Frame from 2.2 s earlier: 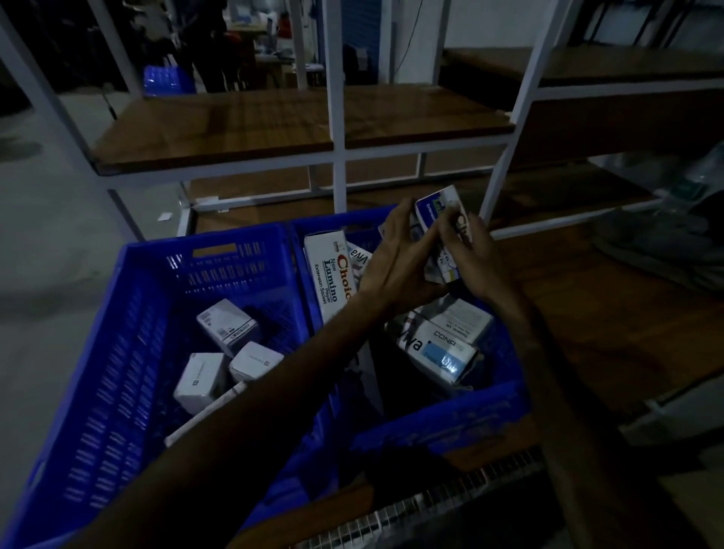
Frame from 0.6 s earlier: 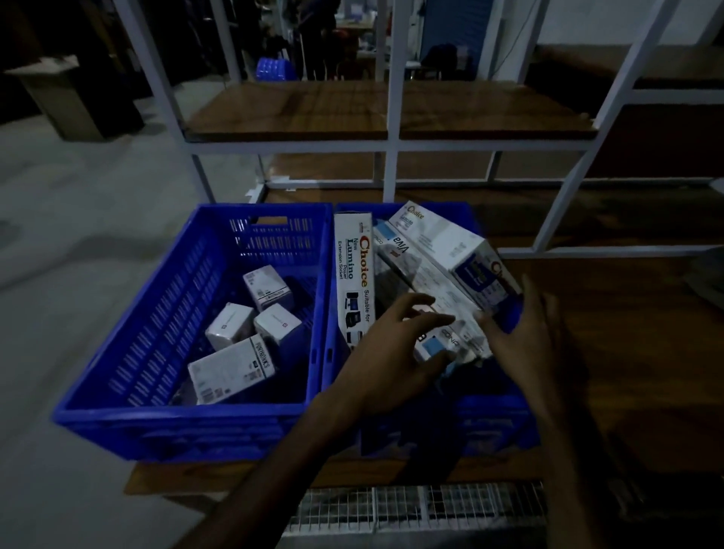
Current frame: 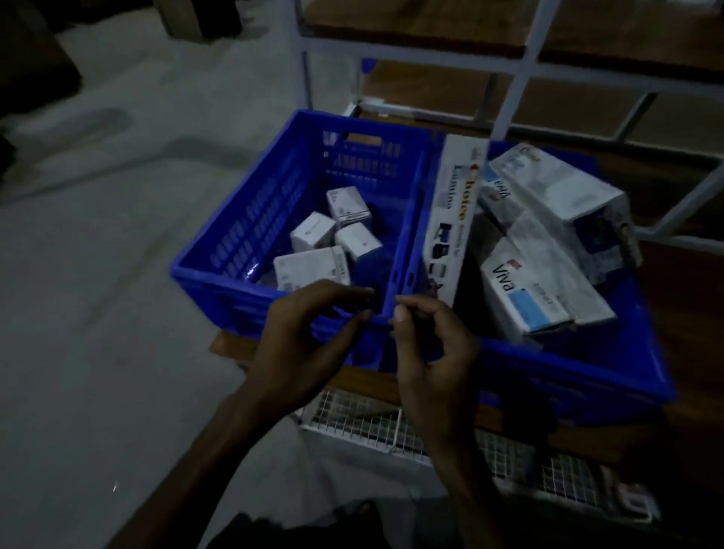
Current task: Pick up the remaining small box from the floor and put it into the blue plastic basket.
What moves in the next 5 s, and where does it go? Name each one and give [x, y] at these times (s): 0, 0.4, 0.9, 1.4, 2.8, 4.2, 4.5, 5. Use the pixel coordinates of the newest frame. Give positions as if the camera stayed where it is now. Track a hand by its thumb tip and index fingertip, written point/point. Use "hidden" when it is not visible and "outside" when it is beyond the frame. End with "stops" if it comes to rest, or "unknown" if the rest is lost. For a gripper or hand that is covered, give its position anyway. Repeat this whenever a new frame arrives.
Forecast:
left hand: [364, 312]/[368, 290] [146, 420]/[148, 406] outside outside outside outside outside outside
right hand: [405, 307]/[398, 300] [208, 371]/[203, 371] outside outside outside outside outside outside

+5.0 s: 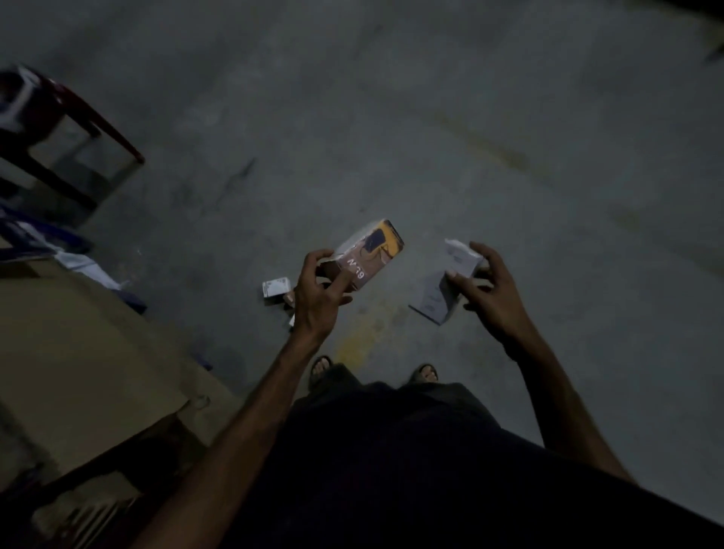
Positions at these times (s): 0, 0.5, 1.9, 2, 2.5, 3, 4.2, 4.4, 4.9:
small Halley power bank box: [364, 255] [415, 267] outside hidden hidden hidden hidden outside outside
small Halley power bank box: [446, 282] [484, 295] hidden hidden hidden outside outside stops
left hand: [350, 270]/[336, 257] [382, 252]/[372, 235] unknown
right hand: [450, 270]/[468, 247] [495, 282]/[516, 256] unknown

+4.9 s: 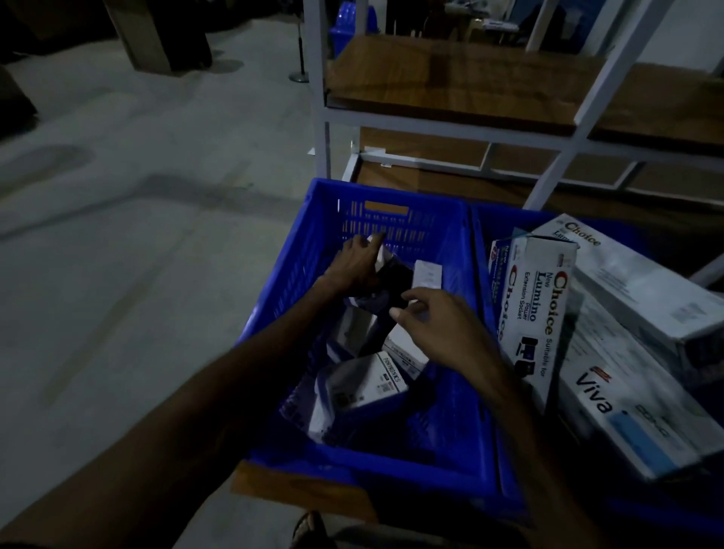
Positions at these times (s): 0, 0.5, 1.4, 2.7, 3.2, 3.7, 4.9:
small Halley power bank box: [388, 269] [378, 257] stops
left hand: [388, 280]/[381, 231] [365, 354]/[351, 327] outside outside outside outside outside
right hand: [392, 307]/[403, 291] [419, 346]/[411, 335] outside outside outside outside outside

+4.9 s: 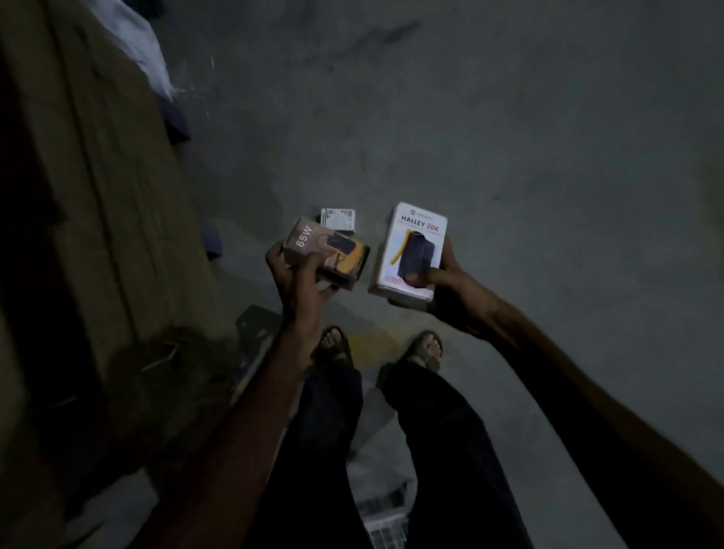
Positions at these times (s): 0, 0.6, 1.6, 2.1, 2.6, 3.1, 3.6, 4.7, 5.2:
small Halley power bank box: [326, 252] [443, 281] hidden hidden hidden hidden hidden hidden hidden
small Halley power bank box: [409, 254] outside hidden hidden hidden hidden hidden hidden hidden
left hand: [322, 259]/[297, 240] [423, 295]/[380, 282] unknown
right hand: [405, 290]/[412, 229] outside unknown

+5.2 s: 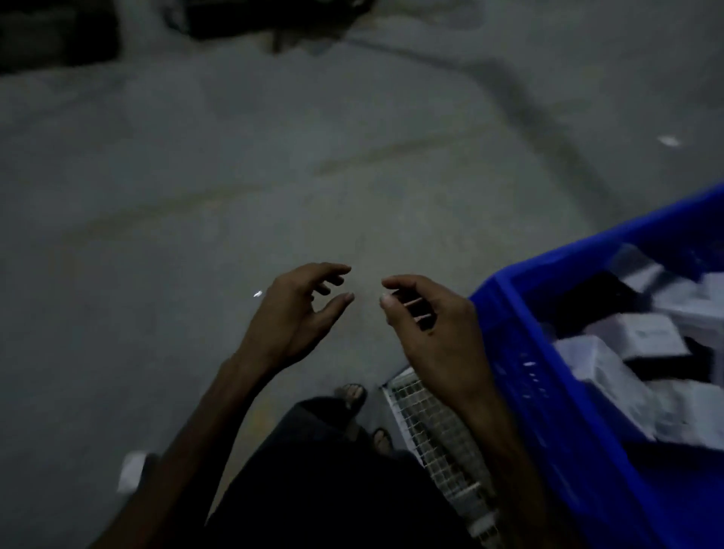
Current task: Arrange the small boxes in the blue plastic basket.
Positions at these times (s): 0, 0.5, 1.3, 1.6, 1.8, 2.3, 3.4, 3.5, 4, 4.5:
small Halley power bank box: [137, 472] [137, 472] [137, 472] [137, 472] [137, 472] [132, 470] [62, 436] [53, 435] [37, 402] [191, 336]
left hand: [353, 291]/[349, 264] [204, 413]/[189, 390] [57, 471]/[60, 467] [76, 486]/[73, 485] [106, 485]/[104, 485] [146, 481]/[115, 485] [27, 448]/[77, 436] [20, 435]/[65, 435] outside/[45, 384] [173, 265]/[192, 294]
right hand: [388, 293]/[385, 280] [256, 377]/[253, 366] [34, 430]/[47, 424] [80, 446]/[90, 443] [121, 438]/[129, 435] [159, 429]/[165, 427] [53, 430]/outside [40, 436]/outside [3, 421]/outside [174, 333]/[203, 273]

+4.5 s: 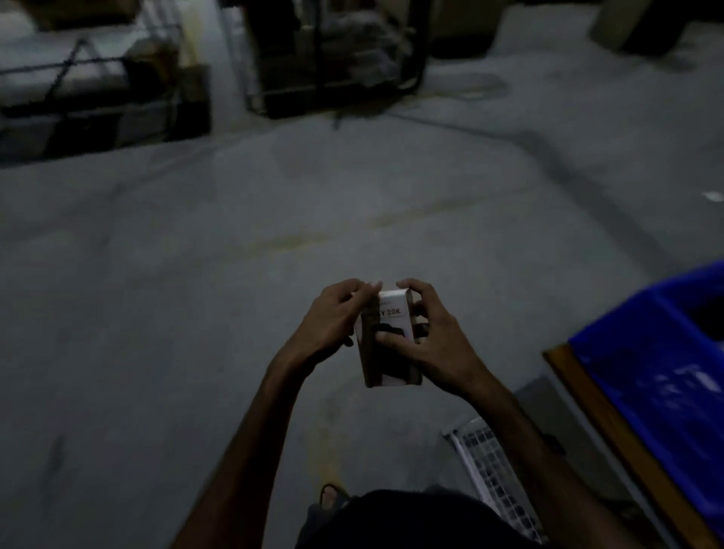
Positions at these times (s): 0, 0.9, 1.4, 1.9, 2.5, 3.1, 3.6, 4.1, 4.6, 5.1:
small Halley power bank box: [388, 337] outside outside outside outside outside stops
left hand: [380, 277]/[378, 305] outside outside outside outside outside outside outside outside outside
right hand: [379, 333]/[397, 285] outside outside outside outside outside outside outside outside outside

